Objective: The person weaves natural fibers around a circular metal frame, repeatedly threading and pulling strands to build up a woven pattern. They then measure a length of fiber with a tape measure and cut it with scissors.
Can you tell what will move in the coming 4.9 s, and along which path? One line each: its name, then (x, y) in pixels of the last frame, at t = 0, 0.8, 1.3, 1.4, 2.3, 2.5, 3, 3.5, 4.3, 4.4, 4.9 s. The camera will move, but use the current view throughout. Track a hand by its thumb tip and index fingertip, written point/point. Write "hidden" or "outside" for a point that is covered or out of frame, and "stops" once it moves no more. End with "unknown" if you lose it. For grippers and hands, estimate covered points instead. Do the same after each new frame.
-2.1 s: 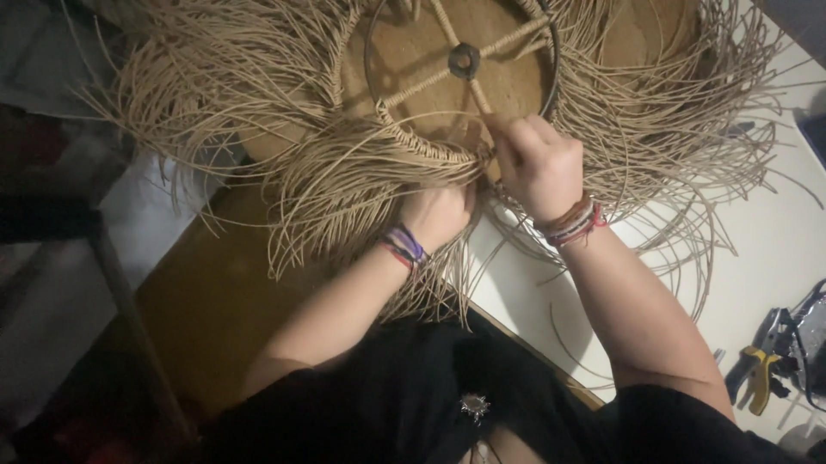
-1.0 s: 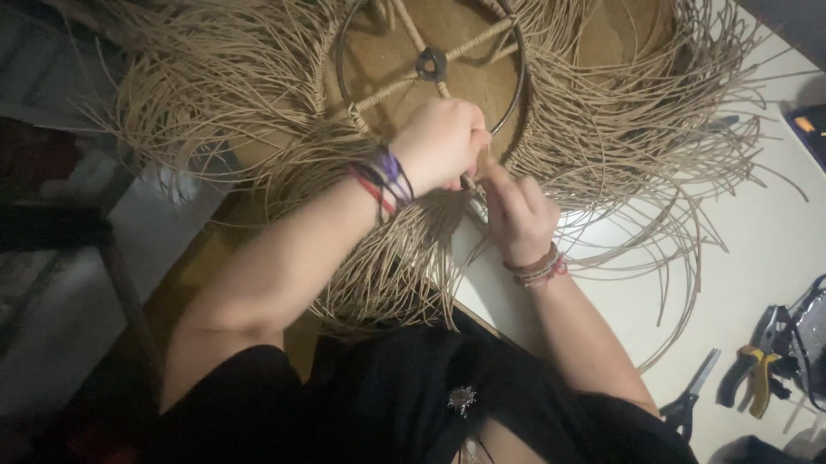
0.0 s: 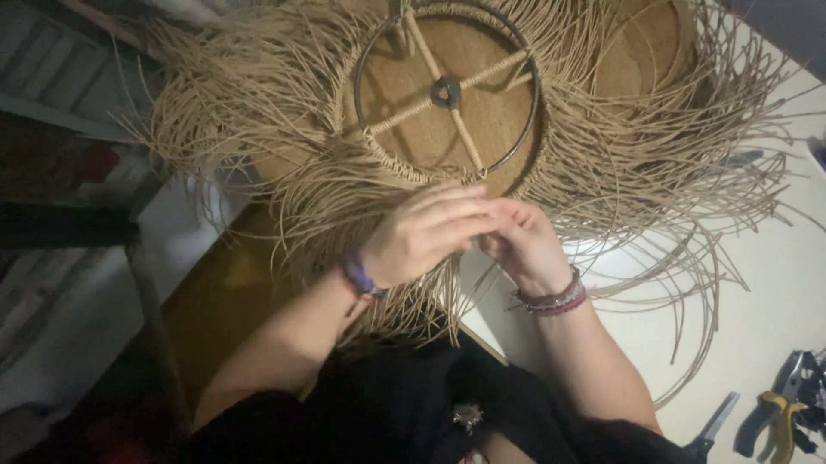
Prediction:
tan fiber strand: (483, 204) (472, 180) (376, 280) (377, 320) hidden hidden hidden hidden hidden hidden hidden
tan fiber strand: hidden hidden hidden hidden hidden hidden hidden hidden hidden (577, 297) (547, 286)
left hand: (474, 245)/(496, 220) (416, 66)/(412, 119) (442, 265)/(431, 253) (407, 277)/(388, 265) (492, 182)/(461, 182) (482, 182)/(459, 184) (473, 188)/(449, 180) (355, 192)/(349, 156) (547, 294)/(549, 248) (535, 272)/(536, 240) (530, 260)/(514, 257)
right hand: (485, 215)/(467, 209) (486, 207)/(491, 222) (447, 258)/(433, 256) (444, 274)/(430, 268) (482, 184)/(493, 177) (480, 192)/(495, 181) (481, 190)/(493, 176) (471, 189)/(491, 173) (656, 306)/(651, 298) (634, 316)/(634, 309) (570, 329)/(571, 315)

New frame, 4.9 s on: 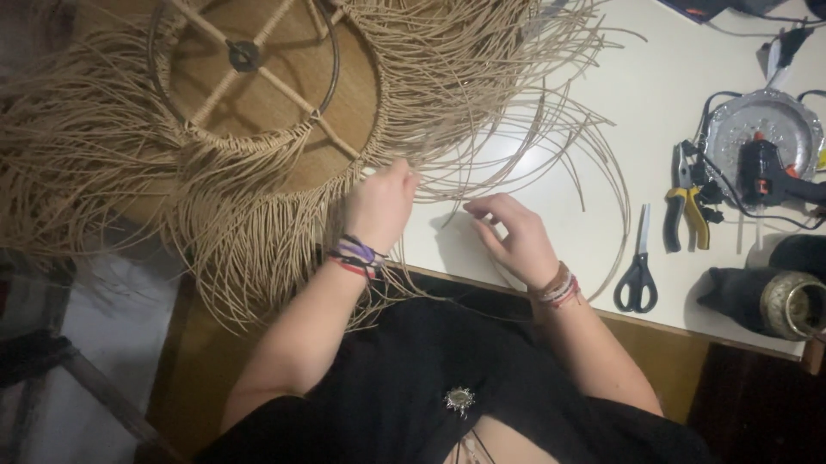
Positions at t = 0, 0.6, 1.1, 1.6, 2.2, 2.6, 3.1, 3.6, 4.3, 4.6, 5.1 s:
tan fiber strand: (445, 196) (385, 167) (426, 209) (447, 243) (502, 215) (426, 300) (469, 230) (403, 309) (479, 213) (479, 218) (479, 256)
left hand: (419, 180)/(405, 184) (372, 103)/(372, 92) (397, 119)/(393, 88) (347, 170)/(377, 181) (460, 154)/(483, 169) (460, 206)/(466, 232) (382, 140)/(399, 156) (422, 160)/(442, 151) (481, 193)/(504, 204) (450, 183)/(477, 190) (476, 249)/(484, 224)
right hand: (474, 221)/(468, 208) (434, 227)/(416, 206) (419, 252)/(414, 237) (587, 166)/(565, 171) (512, 230)/(505, 242) (555, 195)/(537, 215) (496, 251)/(503, 280) (555, 203)/(528, 219) (496, 220)/(513, 204) (501, 221)/(492, 230) (485, 245)/(483, 246)

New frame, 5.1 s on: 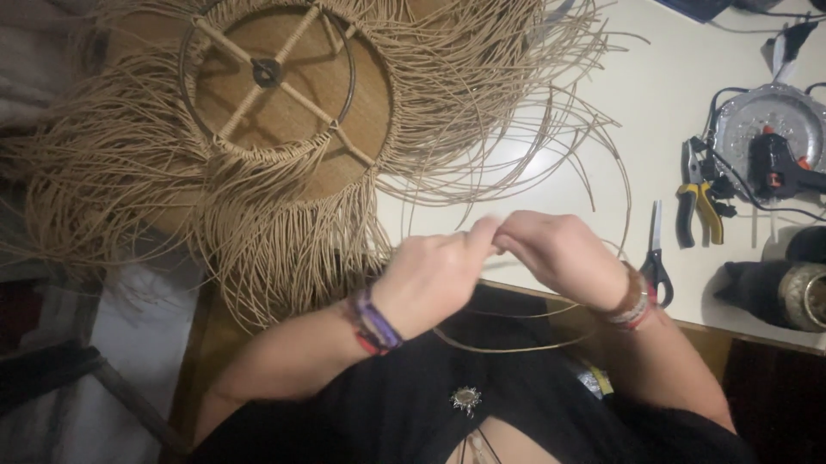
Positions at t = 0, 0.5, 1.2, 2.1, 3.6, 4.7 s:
tan fiber strand: (493, 251) (449, 231) (434, 214) (433, 208) (354, 139) (335, 155)
left hand: (490, 242)/(497, 219) (425, 249)/(413, 182) (423, 226)/(417, 170) (420, 214)/(424, 206) (349, 174)/(349, 179) (263, 147)/(324, 109)
right hand: (497, 241)/(496, 243) (489, 230)/(488, 232) (470, 215)/(454, 205) (454, 209)/(457, 215) (356, 140)/(332, 93) (362, 154)/(360, 170)

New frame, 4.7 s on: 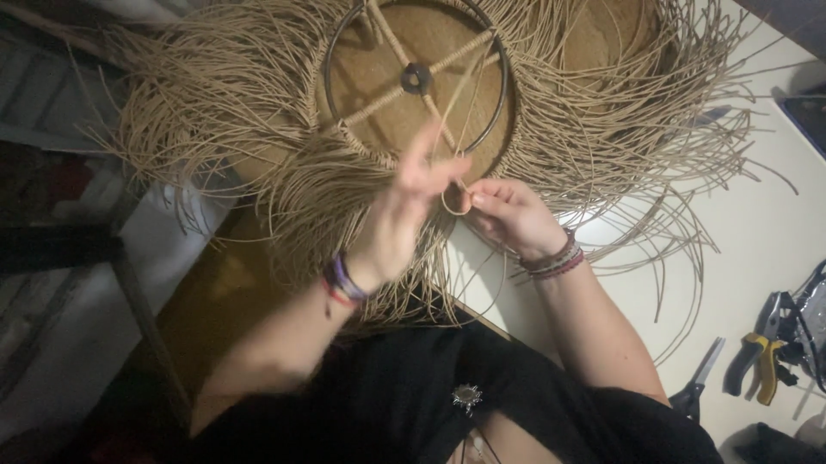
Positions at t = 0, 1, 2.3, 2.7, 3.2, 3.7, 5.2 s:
tan fiber strand: (454, 200) (457, 168) hidden hidden hidden hidden hidden
tan fiber strand: hidden hidden (531, 253) (610, 322) (502, 356) (526, 419) (571, 306)
left hand: (411, 191)/(468, 158) (402, 78)/(397, 129) (338, 251)/(335, 247) (468, 205)/(498, 216) (404, 267)/(414, 282) (537, 347)/(537, 327) (513, 241)/(537, 243)
right hand: (472, 199)/(462, 212) (471, 181)/(478, 192) (495, 250)/(493, 244) (574, 300)/(543, 303) (655, 304)/(635, 304) (582, 316)/(569, 333) (688, 342)/(657, 323)

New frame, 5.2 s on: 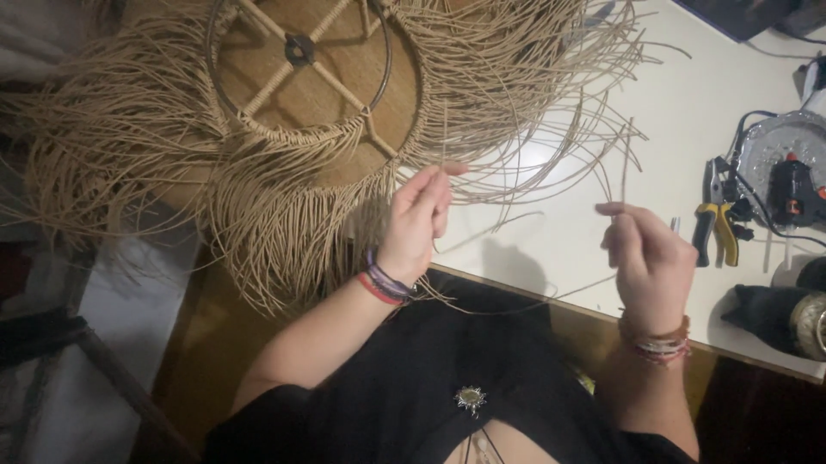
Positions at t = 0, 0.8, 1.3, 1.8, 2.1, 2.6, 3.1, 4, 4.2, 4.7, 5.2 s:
tan fiber strand: (516, 219) (497, 218) (526, 241) (548, 242) (527, 236) (494, 239) (480, 230) (349, 129) (361, 139) (374, 146) (391, 148)
left hand: (441, 174)/(465, 169) (494, 189)/(511, 193) (419, 204)/(400, 224) (500, 257)/(506, 253) (416, 251)/(411, 262) (410, 220)/(415, 224) (397, 211)/(393, 227) (370, 130)/(362, 120) (327, 159)/(320, 139) (360, 138)/(341, 107) (371, 136)/(355, 143)
right hand: (631, 216)/(601, 210) (491, 225)/(490, 231) (566, 261)/(566, 267) (577, 242)/(566, 217) (642, 223)/(624, 221) (581, 258)/(573, 260) (568, 249)/(569, 252) (372, 112)/(376, 109) (383, 116)/(386, 118) (383, 121)/(398, 125) (402, 131)/(416, 133)

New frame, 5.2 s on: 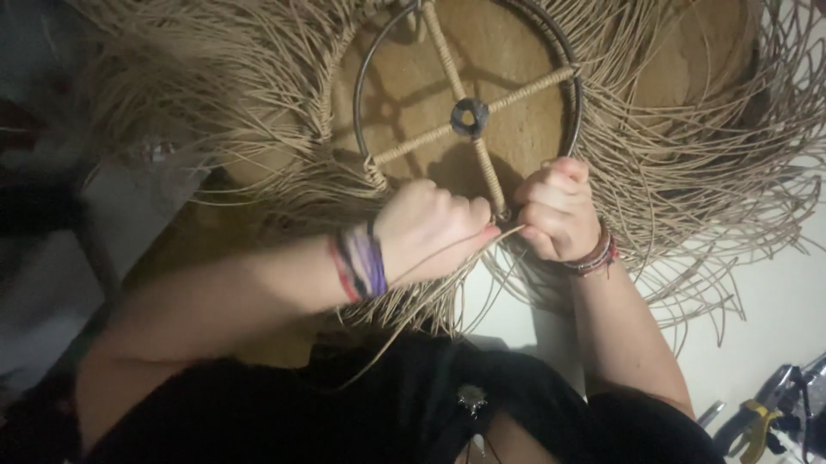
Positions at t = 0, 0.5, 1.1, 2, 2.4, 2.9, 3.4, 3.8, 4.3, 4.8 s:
tan fiber strand: (497, 238) (511, 216) (494, 217) (438, 165) (391, 189) (521, 249) (499, 289) (497, 285) (503, 277) (499, 219)
left hand: (489, 233)/(466, 226) (504, 221)/(496, 204) (495, 221)/(488, 216) (480, 257)/(453, 261) (481, 243)/(466, 234) (521, 256)/(521, 246) (509, 210)/(541, 57) (387, 307)/(390, 290) (509, 262)/(514, 280) (434, 99)/(421, 162)
right hand: (523, 238)/(528, 229) (521, 228)/(522, 221) (520, 224)/(523, 216) (502, 198)/(493, 195) (494, 227)/(502, 187) (510, 252)/(521, 257) (502, 273)/(490, 275) (516, 258)/(505, 264) (511, 264)/(502, 242) (508, 242)/(510, 250)

